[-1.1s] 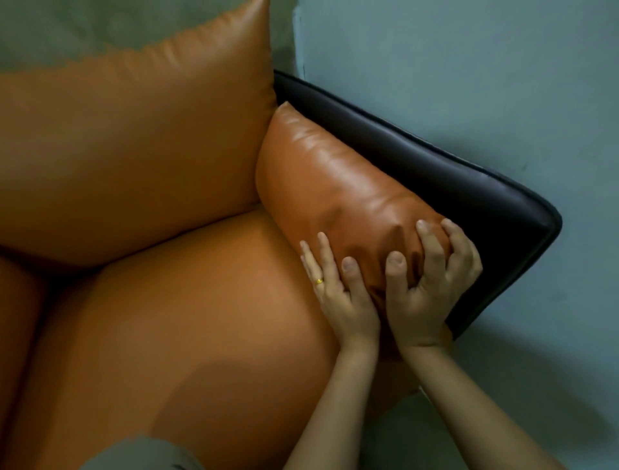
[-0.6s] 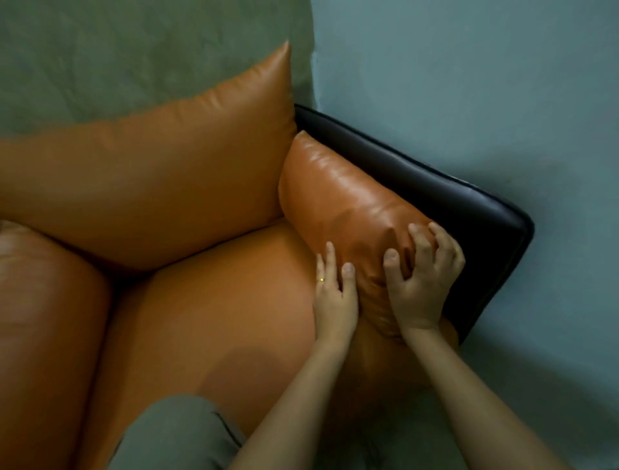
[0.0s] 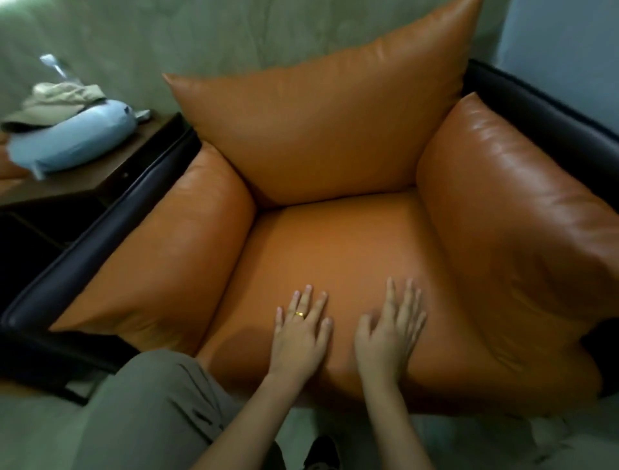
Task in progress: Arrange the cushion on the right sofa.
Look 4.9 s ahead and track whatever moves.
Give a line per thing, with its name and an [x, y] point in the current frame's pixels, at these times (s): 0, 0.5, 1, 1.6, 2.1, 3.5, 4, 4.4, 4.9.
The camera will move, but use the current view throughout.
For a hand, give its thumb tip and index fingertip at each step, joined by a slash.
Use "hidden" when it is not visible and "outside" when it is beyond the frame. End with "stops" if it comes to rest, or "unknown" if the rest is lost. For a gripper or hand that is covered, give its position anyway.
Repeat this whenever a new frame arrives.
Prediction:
orange leather seat cushion: [358, 286] [358, 286] [358, 286] [335, 294] [331, 287] [344, 287] [339, 296] [340, 297] [345, 303]
left hand: [329, 317]/[323, 289] [264, 401]/[256, 361] [169, 390]/[126, 384] [205, 359]/[156, 354] [196, 353]/[160, 346] [257, 335]/[246, 316] [286, 352]/[279, 320] [328, 370]/[321, 315] [328, 367]/[322, 315]
right hand: [369, 316]/[391, 280] [295, 346]/[311, 310] [223, 366]/[229, 333] [219, 365]/[222, 333] [228, 360]/[227, 328] [299, 322]/[312, 294] [349, 352]/[383, 329] [377, 346]/[414, 326] [377, 337]/[404, 321]

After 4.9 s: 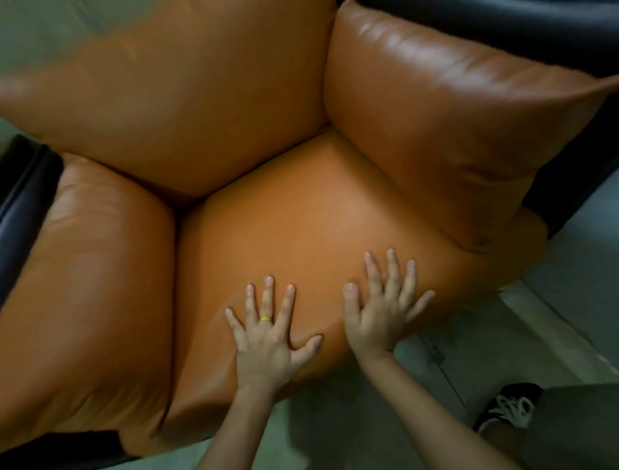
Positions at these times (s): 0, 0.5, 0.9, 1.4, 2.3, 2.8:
orange leather seat cushion: [309, 266] [309, 276] [304, 278] [302, 266] [305, 278] [287, 251]
left hand: [319, 335]/[291, 288] [372, 307]/[330, 257] [418, 303]/[396, 242] [408, 300]/[390, 244] [322, 344]/[284, 300] [279, 327]/[256, 296]
right hand: [353, 282]/[371, 255] [433, 255]/[485, 237] [467, 222]/[522, 203] [463, 221]/[513, 202] [381, 320]/[382, 272] [315, 294]/[310, 258]

